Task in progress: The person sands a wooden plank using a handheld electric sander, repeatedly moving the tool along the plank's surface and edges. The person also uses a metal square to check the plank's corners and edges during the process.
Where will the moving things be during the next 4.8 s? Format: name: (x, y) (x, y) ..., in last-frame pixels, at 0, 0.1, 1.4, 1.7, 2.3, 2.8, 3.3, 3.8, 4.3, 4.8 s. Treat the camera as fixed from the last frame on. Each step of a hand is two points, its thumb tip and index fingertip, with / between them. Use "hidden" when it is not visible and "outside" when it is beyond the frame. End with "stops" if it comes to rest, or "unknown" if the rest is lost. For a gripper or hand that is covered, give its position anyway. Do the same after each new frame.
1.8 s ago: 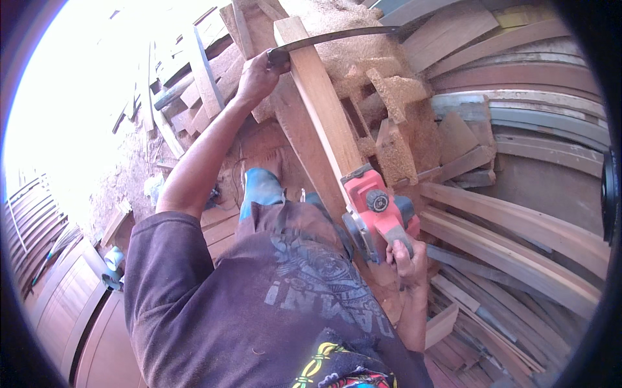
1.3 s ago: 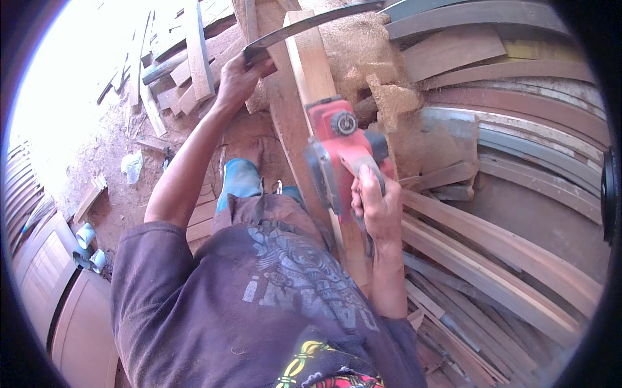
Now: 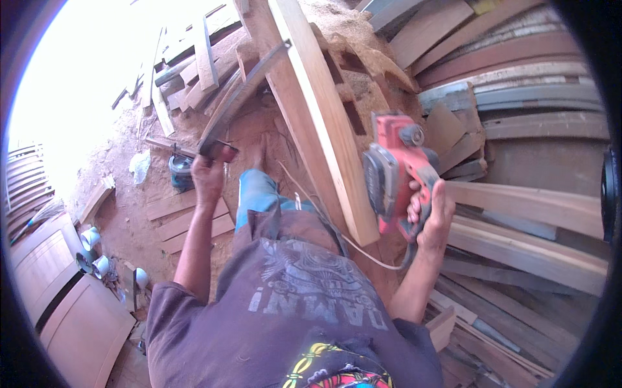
red electric hand planer (sander): (398, 177) (408, 201) (390, 261) (390, 259) (394, 255) (394, 213) (379, 140) (362, 77) (338, 20) outside
metal try square: (236, 100) (258, 112) (377, 191) (312, 160) (270, 183) (304, 137) (303, 134) (301, 136) (302, 136) (302, 130)
left hand: (225, 152)/(224, 146) (243, 165)/(242, 157) (348, 211)/(346, 205) (308, 205)/(304, 198) (281, 196)/(275, 194) (321, 146)/(307, 150) (318, 142)/(305, 144) (319, 142)/(303, 143) (321, 145)/(303, 145) (323, 140)/(301, 138)
right hand: (444, 180)/(414, 185) (446, 211)/(420, 213) (412, 280)/(399, 281) (407, 273)/(398, 282) (413, 264)/(402, 271) (416, 211)/(402, 223) (398, 114)/(378, 133) (374, 40)/(365, 70) outside/(338, 14) outside

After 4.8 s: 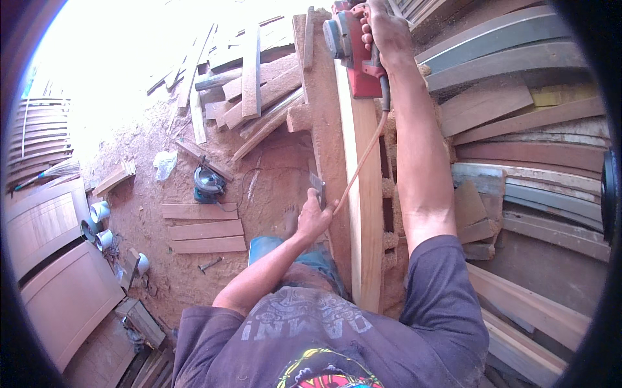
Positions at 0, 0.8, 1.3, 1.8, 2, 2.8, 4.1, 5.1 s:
red electric hand planer (sander): (354, 44) (406, 315) (371, 325) (373, 322) (372, 325) outside stops
metal try square: (318, 186) (313, 166) (273, 223) (273, 245) (283, 249) (367, 307) (344, 319) (338, 304)
long pale wooden plank: (363, 160) (363, 160) (363, 160) (363, 160) (363, 160) (414, 149) (390, 114) (396, 126)
left hand: (335, 201)/(316, 193) (334, 180)/(317, 174) (292, 225)/(285, 228) (291, 248)/(284, 252) (304, 253)/(296, 256) (389, 336)/(389, 302) (361, 340)/(373, 305) (364, 332)/(366, 290)
right hand: outside/(359, 14) (427, 335)/(408, 332) (382, 337)/(372, 337) (383, 330)/(374, 331) (381, 331)/(380, 330) (381, 363)/(443, 339) (360, 375)/(443, 361) (368, 367)/(436, 337)

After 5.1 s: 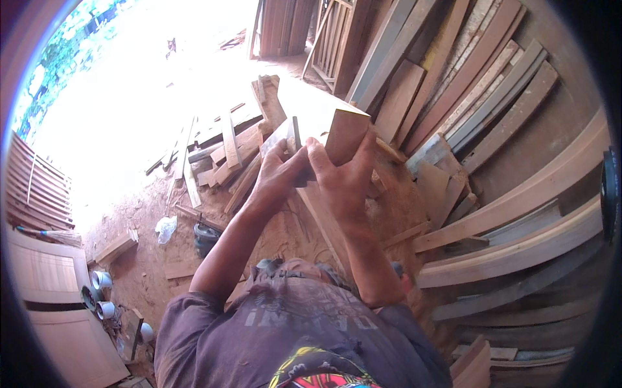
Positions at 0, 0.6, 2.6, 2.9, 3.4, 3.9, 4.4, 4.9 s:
red electric hand planer (sander): (402, 279) (402, 279) (383, 223) (333, 185) (281, 112) (276, 99) (332, 193) (303, 136)
metal try square: (288, 136) (286, 133) (281, 181) (286, 181) (290, 188) (289, 184) (287, 180) (290, 184)
long pale wooden plank: (321, 113) (321, 111) (319, 166) stops
left hand: (308, 144)/(309, 145) (303, 141)/(306, 143) (303, 177)/(297, 185) (308, 181)/(300, 188) (310, 190)/(298, 195) (310, 186)/(299, 192) stops
right hand: (312, 140)/(347, 118) (306, 137)/(346, 111) (429, 247)/(402, 261) (374, 214)/(367, 234) (330, 140)/(327, 160) (313, 103)/(308, 124) (371, 225)/(367, 245) (344, 168)/(338, 187)

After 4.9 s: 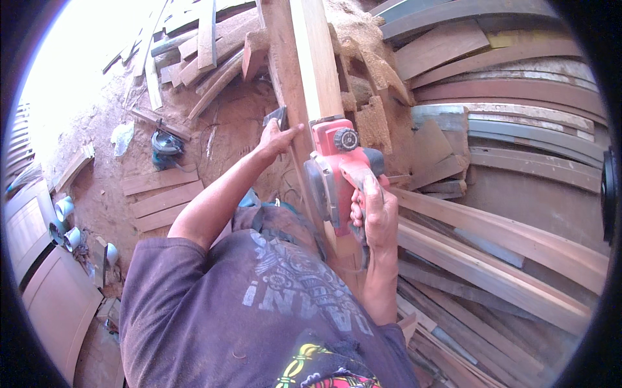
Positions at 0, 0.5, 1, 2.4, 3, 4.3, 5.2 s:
red electric hand planer (sander): (342, 175) (332, 92) (316, 15) (367, 277) (348, 275) (355, 306) (355, 306)
metal try square: (277, 116) (279, 119) (280, 125) (266, 122) (277, 176) (330, 154) (304, 149)
long pale wooden plank: (324, 102) (324, 102) (324, 102) (324, 102) (324, 102) (372, 52) (348, 50)
left hand: (300, 127)/(288, 123) (299, 135)/(290, 136) (302, 144)/(286, 138) (289, 128)/(278, 132) (299, 186)/(289, 186) (372, 188)/(364, 162) (334, 165)/(332, 158)
right hand: (370, 179)/(349, 189) (358, 91)/(347, 118) (344, 15)/(327, 39) (382, 285)/(365, 288) (359, 278)/(350, 282) (390, 253)/(454, 212) (356, 250)/(435, 205)

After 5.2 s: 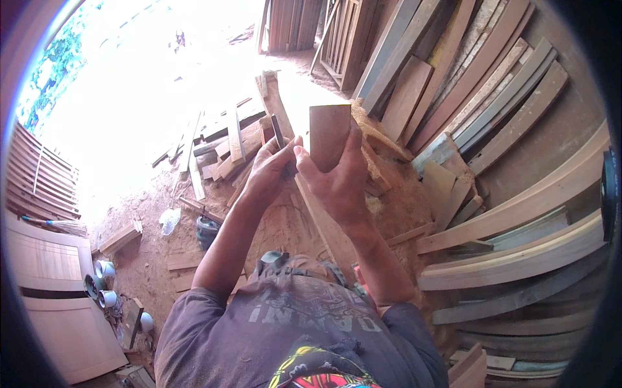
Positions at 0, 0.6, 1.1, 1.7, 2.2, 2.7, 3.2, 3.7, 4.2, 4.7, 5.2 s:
red electric hand planer (sander): (360, 278) (360, 278) (360, 278) (360, 278) (360, 278) (360, 278) (360, 278) (360, 278) (379, 285) (385, 267) (354, 213)
metal try square: (278, 134) (287, 129) (228, 99) (322, 109) (328, 116) (344, 134) (357, 167) (361, 225) (360, 226) (343, 212) (263, 191)
long pale wooden plank: (313, 109) (319, 104) (308, 115) (318, 138) (323, 143) (321, 145) (320, 151) (316, 172) (321, 180) stops
left hand: (294, 138)/(297, 141) (303, 131)/(309, 137) (241, 130)/(250, 123) (294, 142)/(291, 130) (298, 151)/(296, 145) (308, 179)/(307, 165) (322, 206)/(325, 195) (333, 244)/(332, 238) (332, 244)/(329, 238) (324, 238)/(321, 232) (261, 232)/(257, 227)
right hand: (299, 149)/(335, 117) (311, 143)/(343, 109) (305, 162)/(338, 127) (310, 191)/(339, 151) (311, 195)/(343, 158) (306, 207)/(346, 149) (323, 215)/(354, 177) (339, 247)/(354, 233) (377, 296)/(382, 297) (401, 287)/(384, 300) (378, 237)/(375, 260)

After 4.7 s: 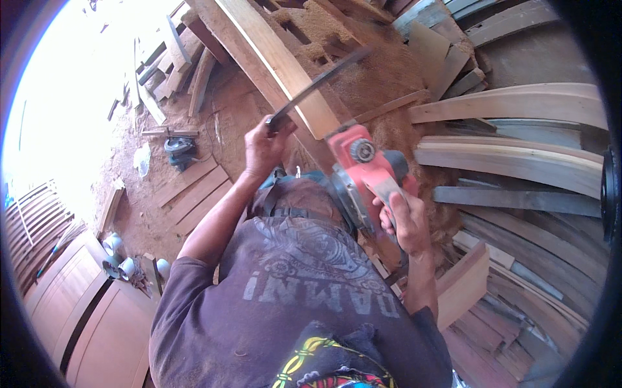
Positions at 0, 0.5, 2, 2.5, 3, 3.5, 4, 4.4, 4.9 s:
red electric hand planer (sander): (369, 180) (312, 114) (291, 59) outside outside outside outside outside outside
metal try square: (309, 89) (204, 93) (269, 6) outside outside outside (146, 35) (146, 44) outside
left hand: (291, 126)/(286, 120) (215, 140)/(210, 137) (241, 34)/(239, 29) outside outside outside (149, 58)/(149, 63) (149, 73)/(149, 76) (216, 8)/(217, 4)
right hand: (396, 191)/(376, 203) (358, 125)/(357, 155) (339, 97)/(340, 128) (277, 16)/(281, 43) outside/(264, 21) outside outside outside (342, 9)/(332, 45)

